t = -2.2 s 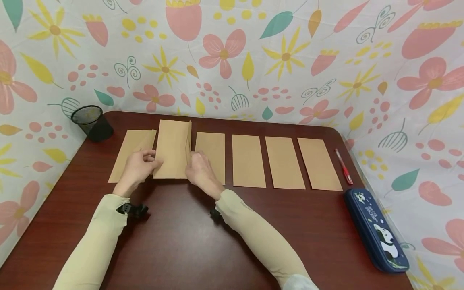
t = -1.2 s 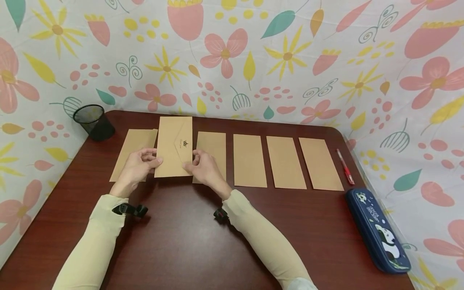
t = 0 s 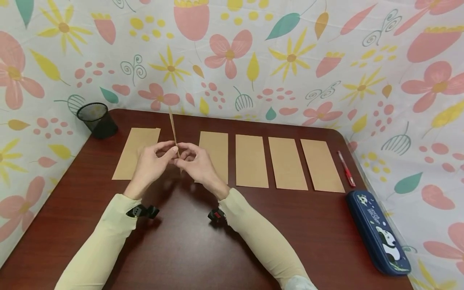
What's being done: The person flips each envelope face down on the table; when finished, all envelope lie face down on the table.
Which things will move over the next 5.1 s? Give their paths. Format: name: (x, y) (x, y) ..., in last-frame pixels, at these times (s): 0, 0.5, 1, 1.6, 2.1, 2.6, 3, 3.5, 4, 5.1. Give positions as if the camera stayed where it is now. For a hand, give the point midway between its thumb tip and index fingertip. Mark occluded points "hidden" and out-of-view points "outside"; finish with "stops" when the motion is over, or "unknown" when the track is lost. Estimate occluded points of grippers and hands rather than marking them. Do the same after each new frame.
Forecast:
brown paper envelope: (175, 137) (171, 131) (172, 136) (173, 143) (174, 151) stops
left hand: (183, 145) (183, 148) (175, 150) (166, 152) (170, 158) (168, 165) (166, 166) (164, 155) (144, 151) (129, 157)
right hand: (181, 153) (178, 156) (186, 154) (195, 155) (194, 166) (193, 171) (192, 172) (184, 168) (157, 170) (155, 166)

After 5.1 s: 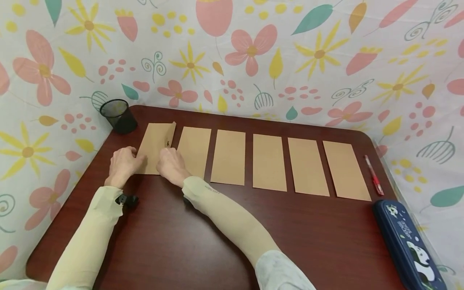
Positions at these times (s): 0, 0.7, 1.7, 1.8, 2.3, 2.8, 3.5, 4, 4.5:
brown paper envelope: (154, 148) (152, 144) (153, 141) (154, 140) (156, 132) (153, 126) (151, 126) (153, 131) (152, 138)
left hand: (147, 154) (146, 150) (150, 151) (152, 151) (160, 146) (164, 139) (154, 139) (147, 139) (144, 144)
right hand: (172, 163) (176, 161) (172, 150) (171, 150) (169, 146) (161, 145) (160, 144) (170, 144) (171, 148)

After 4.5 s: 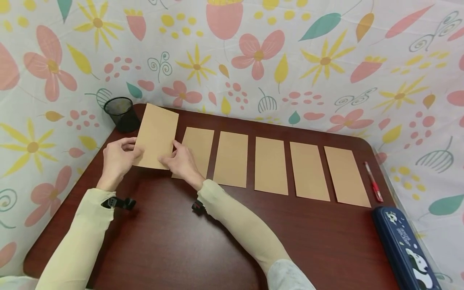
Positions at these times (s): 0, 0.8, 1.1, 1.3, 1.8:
brown paper envelope: (156, 137) (155, 145) stops
left hand: (148, 144) (147, 153) (147, 153) (148, 154) (154, 143)
right hand: (174, 148) (171, 162) (171, 166) (172, 165) (173, 147)

